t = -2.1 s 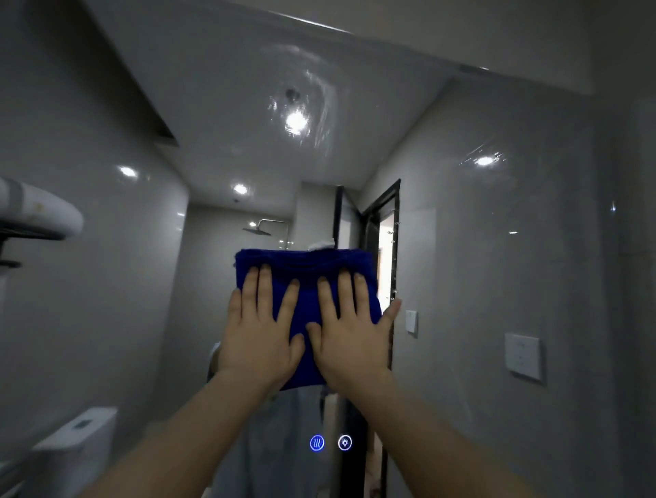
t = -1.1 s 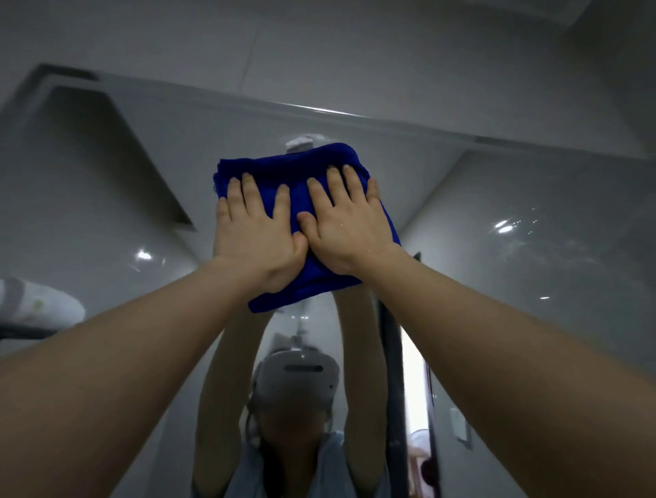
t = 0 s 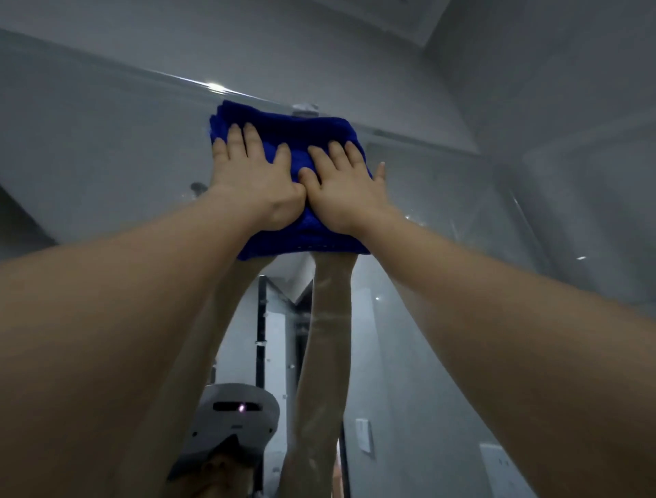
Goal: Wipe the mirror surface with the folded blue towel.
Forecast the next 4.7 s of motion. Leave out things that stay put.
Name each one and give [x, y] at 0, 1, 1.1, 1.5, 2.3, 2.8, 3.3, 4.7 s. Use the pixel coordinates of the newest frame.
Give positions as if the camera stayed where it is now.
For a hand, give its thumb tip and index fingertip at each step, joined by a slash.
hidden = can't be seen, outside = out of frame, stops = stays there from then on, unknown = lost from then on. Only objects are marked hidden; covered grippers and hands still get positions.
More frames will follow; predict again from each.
folded blue towel: [293, 182] [508, 290] [512, 295] [545, 347] [463, 330] [299, 298] outside outside
left hand: [297, 173]/[281, 135] [530, 282]/[505, 242] [534, 287]/[508, 245] [565, 340]/[537, 287] [465, 324]/[449, 268] [280, 291]/[276, 229] outside outside/[262, 445]
right hand: [306, 166]/[310, 142] [521, 283]/[520, 258] [524, 289]/[524, 263] [555, 345]/[559, 314] [461, 327]/[482, 296] [290, 294]/[327, 250] outside/[71, 250] outside/[327, 403]

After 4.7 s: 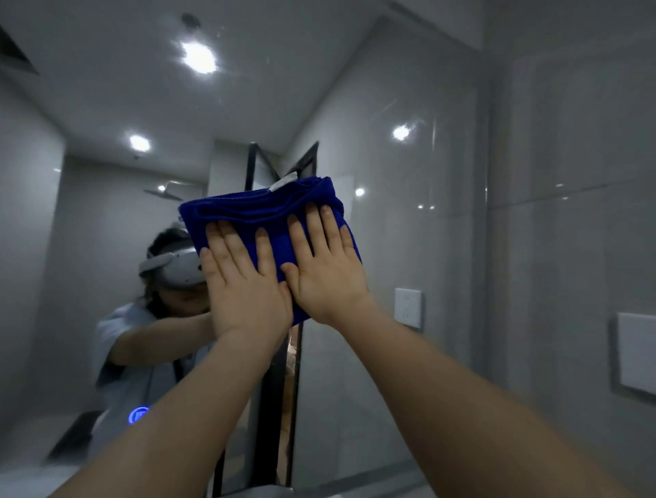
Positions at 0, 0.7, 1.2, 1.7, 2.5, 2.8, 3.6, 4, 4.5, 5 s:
folded blue towel: [274, 252] [435, 292] [452, 297] [457, 327] [398, 389] [326, 384] outside outside outside [169, 469]
left hand: [285, 263]/[250, 214] [446, 300]/[439, 258] [461, 307]/[459, 266] [464, 332]/[468, 292] [394, 398]/[406, 353] [316, 397]/[334, 344] outside outside outside outside/[126, 487]
right hand: [282, 256]/[292, 208] [439, 297]/[453, 267] [455, 302]/[463, 285] [449, 333]/[470, 316] [384, 398]/[411, 377] [316, 394]/[355, 371] outside outside outside/[25, 448] outside/[216, 445]

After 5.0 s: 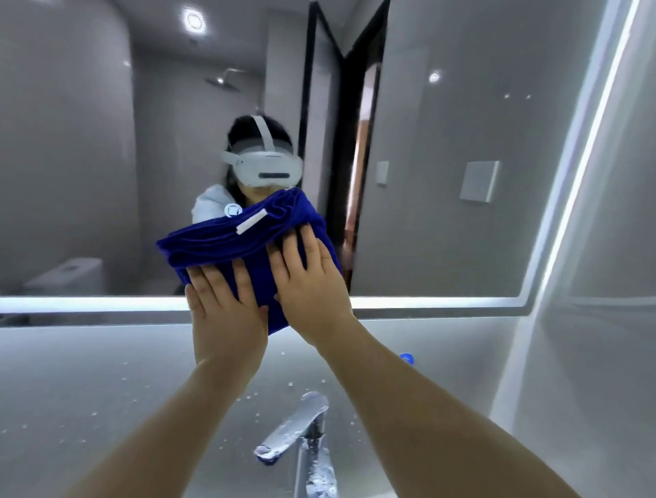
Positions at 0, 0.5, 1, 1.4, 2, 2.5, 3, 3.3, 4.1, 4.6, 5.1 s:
folded blue towel: [256, 263] [416, 266] [481, 269] [495, 272] [533, 201] [563, 80] outside outside outside outside [335, 23]
left hand: [257, 324]/[228, 266] [395, 312]/[395, 259] [481, 281]/[503, 240] [504, 286]/[528, 246] [540, 203]/[559, 162] [570, 75]/[588, 19] outside outside outside outside [331, 38]/outside
right hand: [288, 293]/[291, 253] [426, 319]/[448, 280] [484, 286]/[507, 267] [488, 297]/[518, 285] [521, 208]/[545, 202] [552, 83]/[585, 64] outside outside outside outside [329, 12]/outside

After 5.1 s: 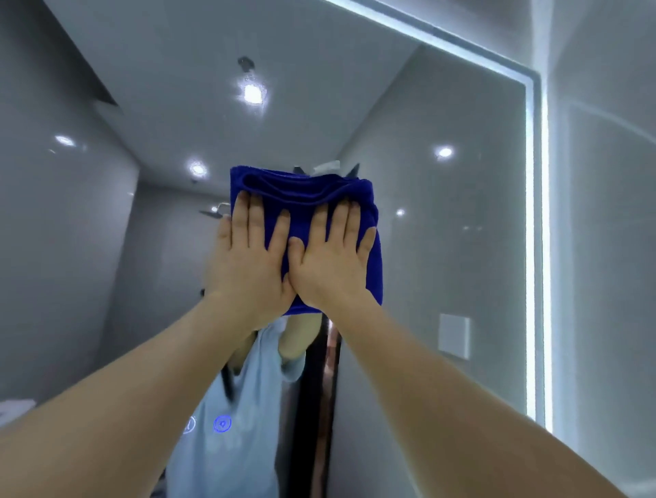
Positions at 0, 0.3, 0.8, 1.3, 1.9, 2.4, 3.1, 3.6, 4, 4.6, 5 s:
folded blue towel: [303, 240] [298, 311] [293, 404] [292, 427] [293, 430] [292, 431] [293, 299] [294, 167] [289, 99] [159, 76] outside
left hand: [300, 255]/[280, 199] [291, 328]/[276, 272] [285, 428]/[268, 373] [276, 463]/[264, 413] [286, 457]/[292, 366] [289, 469]/[290, 373] [290, 327]/[282, 249] [298, 189]/[294, 107] [289, 119]/[291, 36] [144, 92]/outside outside
right hand: [298, 233]/[326, 196] [292, 308]/[323, 265] [287, 420]/[319, 370] [287, 440]/[317, 379] [293, 442]/[309, 380] [278, 444]/[308, 372] [280, 310]/[301, 249] [286, 171]/[300, 109] [279, 94]/[295, 35] [130, 63]/[147, 1] outside

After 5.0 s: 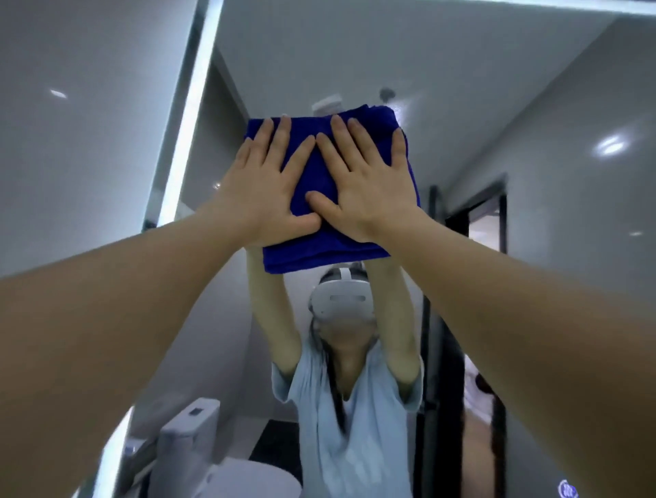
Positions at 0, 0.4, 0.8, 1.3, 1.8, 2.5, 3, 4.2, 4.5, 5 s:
folded blue towel: [329, 188] [261, 252] [227, 319] [191, 421] [199, 473] outside outside outside outside outside
left hand: [320, 214]/[311, 131] [249, 281]/[249, 196] [212, 349]/[209, 267] [182, 452]/[155, 382] outside/[141, 457] outside outside outside outside outside
right hand: [309, 186]/[320, 126] [244, 253]/[260, 192] [210, 326]/[225, 260] [174, 445]/[181, 367] outside/[153, 435] outside outside outside outside outside

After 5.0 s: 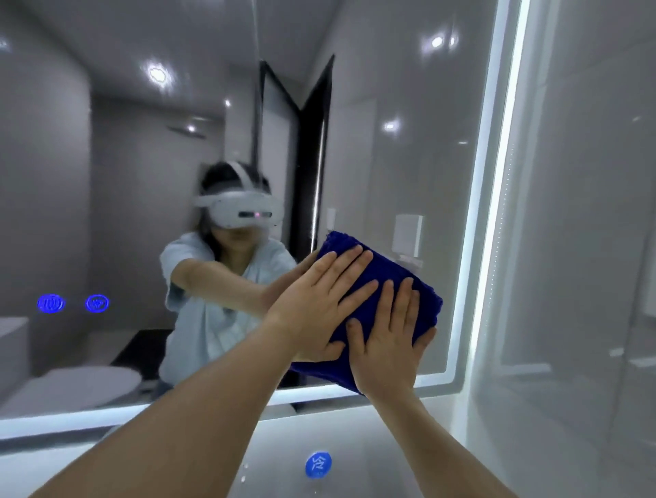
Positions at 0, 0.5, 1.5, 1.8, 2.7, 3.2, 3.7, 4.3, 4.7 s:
folded blue towel: [359, 312] [306, 211] [253, 5] outside outside outside outside outside outside
left hand: [353, 324]/[377, 268] [298, 230]/[321, 153] [243, 8]/outside outside outside outside outside outside outside
right hand: [359, 310]/[387, 284] [301, 211]/[341, 171] outside outside outside outside outside outside outside

